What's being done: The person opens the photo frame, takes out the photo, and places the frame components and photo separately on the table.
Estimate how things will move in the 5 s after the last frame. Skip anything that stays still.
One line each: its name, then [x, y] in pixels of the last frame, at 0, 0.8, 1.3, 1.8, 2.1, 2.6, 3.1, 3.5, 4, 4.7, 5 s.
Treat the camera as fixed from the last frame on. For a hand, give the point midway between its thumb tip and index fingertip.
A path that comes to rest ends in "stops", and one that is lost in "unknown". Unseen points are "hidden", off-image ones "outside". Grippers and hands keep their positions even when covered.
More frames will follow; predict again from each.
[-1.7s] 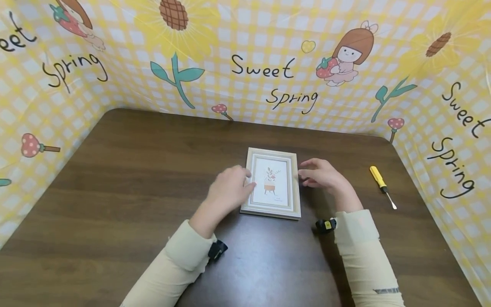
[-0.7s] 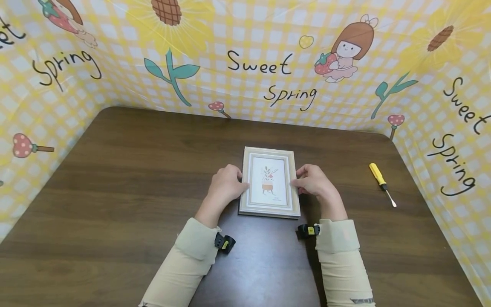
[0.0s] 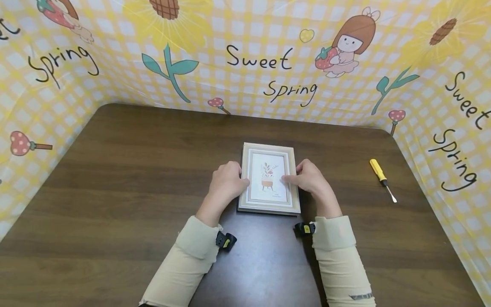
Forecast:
cream wooden photo frame: [269, 177] [268, 176] [266, 176] [268, 174] [270, 174] [275, 174] [285, 175] [296, 175] [308, 172] [326, 174] [331, 177]
left hand: [237, 181] [237, 176] [235, 176] [238, 174] [237, 169] [242, 173] [252, 175] [262, 173] [274, 166] [292, 170] [296, 175]
right hand: [282, 175] [284, 171] [283, 169] [281, 172] [283, 172] [288, 171] [297, 171] [308, 171] [320, 169] [337, 172] [342, 175]

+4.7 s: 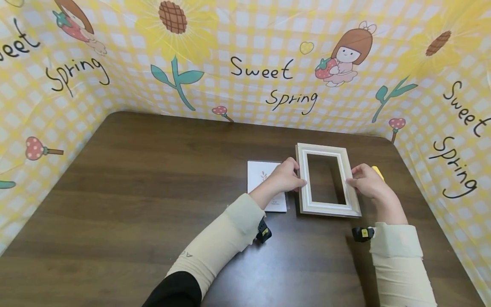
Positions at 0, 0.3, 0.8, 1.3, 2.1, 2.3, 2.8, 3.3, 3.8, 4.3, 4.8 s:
left hand: [294, 175] [297, 180] [297, 183] [296, 188] [290, 177] [278, 166] [242, 161] [237, 175] [238, 181] [240, 180] [243, 184]
right hand: [338, 177] [343, 180] [344, 184] [343, 185] [347, 181] [348, 173] [327, 159] [291, 159] [277, 167] stops

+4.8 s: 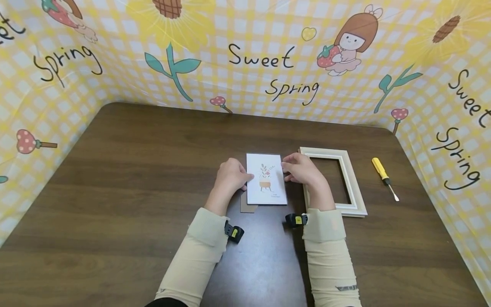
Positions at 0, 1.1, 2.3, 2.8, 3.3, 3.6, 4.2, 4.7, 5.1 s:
clear plastic sheet: [266, 177] [266, 178] [252, 177] [239, 174] [225, 169] [217, 170] [215, 174] [216, 177] [219, 178]
left hand: [242, 178] [243, 178] [230, 173] [218, 169] [202, 166] [195, 166] [194, 172] [191, 176] [189, 173]

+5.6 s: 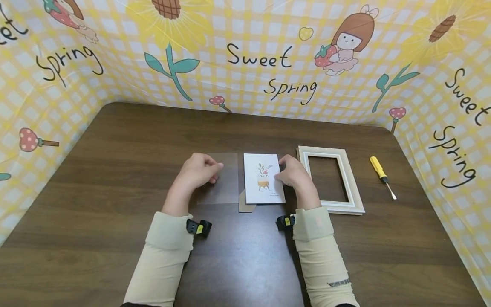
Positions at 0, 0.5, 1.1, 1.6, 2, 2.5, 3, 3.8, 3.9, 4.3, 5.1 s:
white photo of a potted plant: [264, 178] [264, 178] [264, 178] [264, 178] [264, 178] [260, 175] [252, 173] [238, 169] [235, 168] [229, 166] [206, 165]
left hand: [212, 167] [237, 173] [240, 178] [241, 178] [240, 180] [236, 177] [229, 172] [216, 166] [213, 166] [206, 164] [181, 165]

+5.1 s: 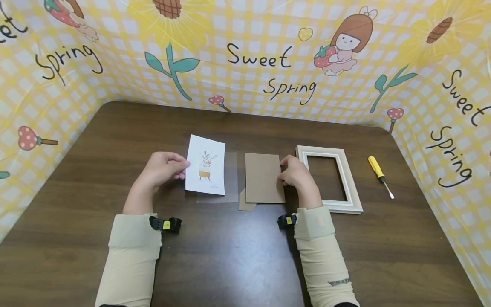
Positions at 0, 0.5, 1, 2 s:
white photo of a potted plant: [206, 165] [186, 164] [172, 164] [166, 175]
left hand: [181, 164] [162, 165] [148, 164] [141, 173]

